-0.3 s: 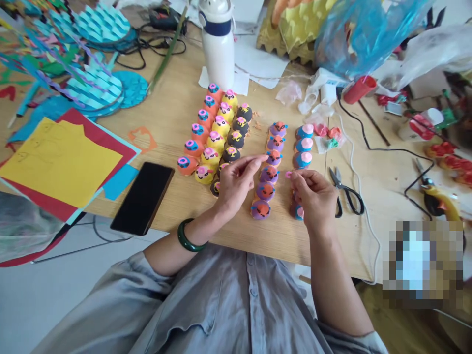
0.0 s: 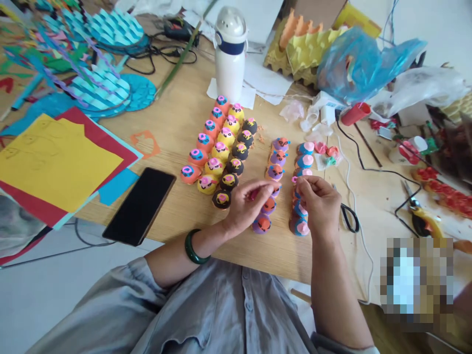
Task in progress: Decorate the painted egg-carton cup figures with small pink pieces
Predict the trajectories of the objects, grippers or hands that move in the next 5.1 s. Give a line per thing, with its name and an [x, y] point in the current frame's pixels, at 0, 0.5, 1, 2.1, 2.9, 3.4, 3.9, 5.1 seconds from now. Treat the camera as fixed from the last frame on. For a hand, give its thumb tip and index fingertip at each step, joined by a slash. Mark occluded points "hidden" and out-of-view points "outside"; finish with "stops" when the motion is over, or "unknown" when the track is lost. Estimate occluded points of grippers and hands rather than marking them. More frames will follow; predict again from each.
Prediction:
small pink clay piece: [294, 180] [291, 151] [286, 139] stops
left hand: [272, 184]/[280, 186] [293, 237]/[285, 242] [292, 227]/[285, 234] [288, 217]/[294, 219] [283, 249]/[289, 234] [272, 267]/[278, 253] [275, 261]/[279, 254] [281, 258]/[284, 234]
right hand: [296, 177]/[295, 181] [294, 149]/[294, 153] [289, 134]/[289, 139] [303, 149]/[292, 145] [277, 245]/[273, 240] [275, 262]/[266, 264] [278, 259]/[269, 267] [274, 259]/[272, 258]

